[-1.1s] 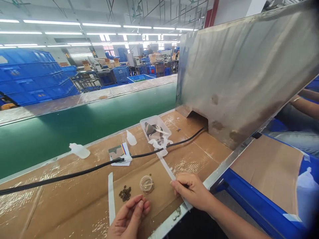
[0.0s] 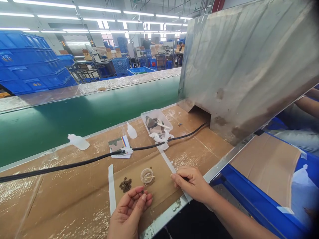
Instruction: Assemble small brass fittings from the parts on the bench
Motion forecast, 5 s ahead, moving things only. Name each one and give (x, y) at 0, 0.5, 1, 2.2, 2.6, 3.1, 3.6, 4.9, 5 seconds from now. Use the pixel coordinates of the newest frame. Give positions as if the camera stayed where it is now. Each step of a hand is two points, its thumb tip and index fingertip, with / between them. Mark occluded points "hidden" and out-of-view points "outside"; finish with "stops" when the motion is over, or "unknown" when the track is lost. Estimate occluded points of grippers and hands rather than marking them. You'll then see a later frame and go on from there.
wooden toothpick: (150, 177) (150, 177) (150, 177) (153, 176) (150, 186) (151, 183) (149, 189) (150, 186) (153, 177)
right hand: (172, 175)/(177, 190) (172, 174)/(177, 189) (162, 180)/(160, 175) (161, 169)/(162, 176) (157, 178)/(159, 183) (159, 175)/(161, 181) (156, 183)/(158, 187) (159, 177)/(160, 183) (160, 172)/(161, 177)

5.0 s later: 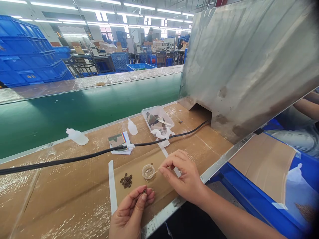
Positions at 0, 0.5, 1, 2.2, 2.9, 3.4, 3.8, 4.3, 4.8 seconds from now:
small brass fitting: (146, 191) (147, 194) (149, 195) (164, 160) hidden hidden hidden hidden hidden
left hand: (147, 194)/(146, 187) (148, 198)/(145, 191) (149, 200)/(149, 192) (121, 178)/(120, 172) (120, 149)/(123, 149) (122, 150)/(127, 146) (123, 151)/(129, 151) (122, 151)/(129, 148) (117, 151)/(120, 144)
right hand: (162, 167)/(163, 173) (157, 187)/(158, 188) (147, 200)/(151, 196) (165, 161)/(166, 164) (135, 152)/(137, 151) (127, 147)/(128, 148) (127, 146)/(129, 147) (126, 146)/(129, 147) (131, 149)/(134, 149)

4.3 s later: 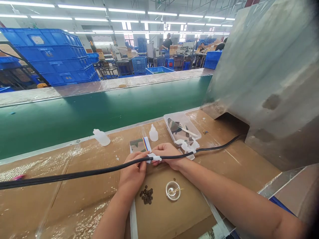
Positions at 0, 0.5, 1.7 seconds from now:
left hand: (144, 158)/(151, 156) (139, 158)/(142, 149) (192, 238)/(185, 220)
right hand: (148, 153)/(151, 156) (154, 158)/(157, 159) (198, 229)/(199, 228)

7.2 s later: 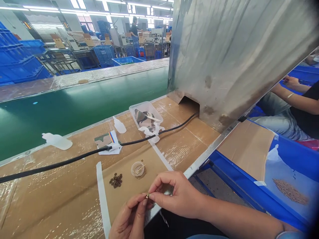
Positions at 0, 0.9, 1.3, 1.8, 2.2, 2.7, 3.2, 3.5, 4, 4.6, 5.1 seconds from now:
small brass fitting: (148, 196) (148, 195) (144, 187) (145, 187) (144, 184) (143, 185) (144, 185) (144, 188) stops
left hand: (146, 202)/(145, 196) (146, 202)/(146, 197) (145, 201)/(143, 191) (143, 197)/(143, 188) (144, 198)/(143, 187) (141, 196)/(142, 186) (142, 196)/(142, 186) (141, 196)/(141, 187) (142, 197)/(141, 188) (141, 198)/(141, 193) (141, 195)/(141, 189)
right hand: (151, 197)/(150, 197) (151, 197)/(150, 198) (147, 189)/(147, 191) (149, 189)/(148, 190) (148, 187)/(148, 189) (147, 191)/(144, 192) (149, 193)/(144, 195) (151, 193)/(146, 200) (150, 199)/(146, 206) (149, 202)/(147, 208) (152, 201)/(146, 208)

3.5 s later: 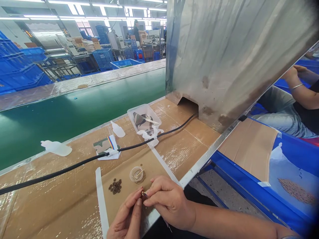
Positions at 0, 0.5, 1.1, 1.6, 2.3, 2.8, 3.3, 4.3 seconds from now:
right hand: (150, 200)/(144, 207) (149, 207)/(145, 214) (148, 209)/(146, 216) (150, 209)/(144, 216) (150, 207)/(144, 215) (146, 198)/(143, 196) (146, 196)/(149, 198) (145, 193)/(149, 195)

